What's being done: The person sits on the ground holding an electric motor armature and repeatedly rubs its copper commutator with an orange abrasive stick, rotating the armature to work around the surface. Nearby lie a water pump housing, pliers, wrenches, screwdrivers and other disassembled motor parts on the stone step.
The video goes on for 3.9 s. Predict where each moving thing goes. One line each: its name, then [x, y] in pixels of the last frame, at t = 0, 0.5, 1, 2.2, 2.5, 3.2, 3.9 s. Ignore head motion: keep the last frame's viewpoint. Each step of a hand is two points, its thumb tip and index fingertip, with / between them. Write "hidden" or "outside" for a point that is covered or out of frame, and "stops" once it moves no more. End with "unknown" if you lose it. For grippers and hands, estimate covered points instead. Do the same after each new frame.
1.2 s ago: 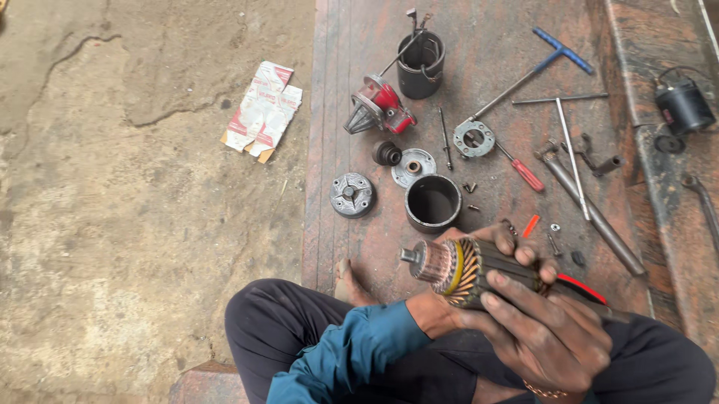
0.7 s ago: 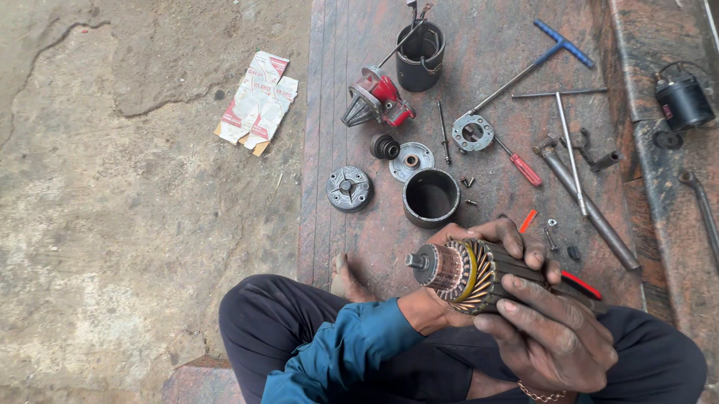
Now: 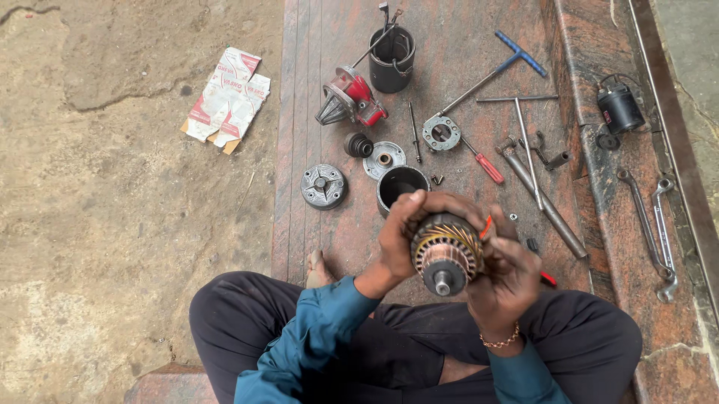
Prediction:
motor armature with copper commutator: [447, 247] [415, 211] [412, 205] [408, 186] [402, 179] [391, 201] [410, 217]
left hand: [417, 191]/[476, 225] [422, 212]/[433, 198] [421, 201]/[428, 190] [420, 185]/[427, 166] [403, 162]/[382, 130] [400, 187]/[380, 155] [416, 211]/[402, 180]
right hand: [476, 275]/[501, 238] [433, 243]/[424, 221] [429, 231]/[428, 214] [448, 207]/[440, 204] [429, 196]/[427, 177] [410, 195]/[417, 188] [429, 271]/[432, 202]

